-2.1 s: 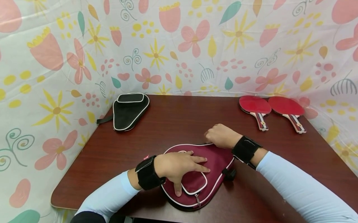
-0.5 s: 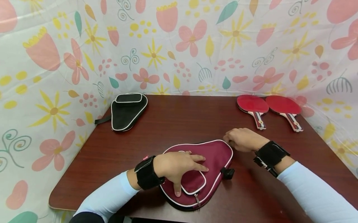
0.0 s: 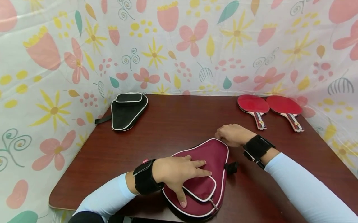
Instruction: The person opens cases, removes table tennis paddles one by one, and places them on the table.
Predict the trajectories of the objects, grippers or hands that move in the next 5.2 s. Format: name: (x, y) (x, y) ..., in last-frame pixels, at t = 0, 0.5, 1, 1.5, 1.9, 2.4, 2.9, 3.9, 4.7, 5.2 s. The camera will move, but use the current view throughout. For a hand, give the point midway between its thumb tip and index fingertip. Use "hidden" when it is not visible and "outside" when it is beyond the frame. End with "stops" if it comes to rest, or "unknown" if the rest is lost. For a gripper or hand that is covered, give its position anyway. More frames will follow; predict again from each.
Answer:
maroon paddle case with white trim: (199, 175) (202, 177) (203, 177) (203, 177) (203, 177) (203, 177) (203, 176) (204, 175) (214, 155) (210, 146)
left hand: (205, 190) (206, 190) (209, 187) (209, 188) (209, 188) (211, 186) (215, 153) (213, 152) (199, 148) (198, 157)
right hand: (226, 143) (216, 136) (210, 135) (217, 138) (225, 144) (228, 147) (226, 153) (200, 197) (216, 164) (218, 146)

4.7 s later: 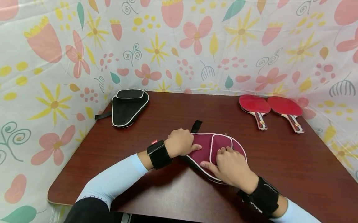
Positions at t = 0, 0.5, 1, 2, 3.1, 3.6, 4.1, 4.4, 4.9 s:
maroon paddle case with white trim: (215, 154) (211, 144) (205, 140) (200, 137) (201, 139) (201, 138) (199, 137) stops
left hand: (200, 147) (200, 155) (207, 167) (221, 159) (223, 145) (219, 137) (213, 135) (210, 134) (210, 137)
right hand: (217, 163) (220, 146) (214, 137) (205, 130) (224, 127) (232, 119) (219, 132) (212, 131) (215, 135)

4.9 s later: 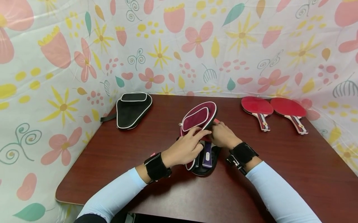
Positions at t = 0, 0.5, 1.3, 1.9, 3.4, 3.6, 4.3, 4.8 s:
maroon paddle case with white trim: (199, 137) (193, 140) (181, 141) (182, 145) stops
left hand: (211, 137) (197, 133) (167, 142) (163, 154) (183, 141) stops
right hand: (217, 136) (209, 132) (209, 132) (209, 132) (209, 132) (209, 132) (213, 150) (219, 150)

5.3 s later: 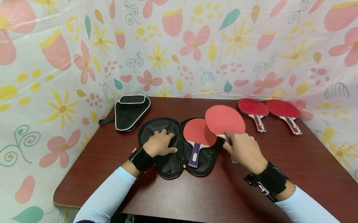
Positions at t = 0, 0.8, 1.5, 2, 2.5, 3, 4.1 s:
red paddle with purple handle: (227, 127) (295, 141) (308, 154) (313, 157) stops
right hand: (234, 143) (303, 159) (316, 167) (321, 170) (325, 170) (315, 154) (218, 134)

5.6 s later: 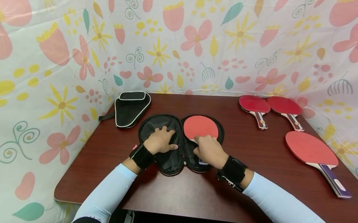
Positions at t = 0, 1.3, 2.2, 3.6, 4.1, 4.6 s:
red paddle with purple handle: (201, 134) (263, 142) (274, 153) stops
right hand: (205, 148) (269, 161) (279, 171) (267, 150) (221, 134) (209, 147)

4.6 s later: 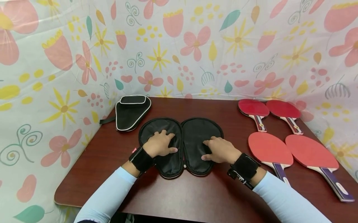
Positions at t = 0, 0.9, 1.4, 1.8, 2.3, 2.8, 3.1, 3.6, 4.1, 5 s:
maroon paddle case with white trim: (182, 146) (183, 145) (183, 143) (188, 142) (195, 142) (201, 138) (201, 137) (201, 142) stops
left hand: (181, 142) (153, 129) (158, 119) (177, 118) (197, 126) (210, 138) (216, 142) (219, 153) (220, 164) (207, 174)
right hand: (208, 150) (213, 156) (215, 156) (215, 156) (215, 155) (220, 140) (228, 122) (215, 136) (215, 144) (216, 151)

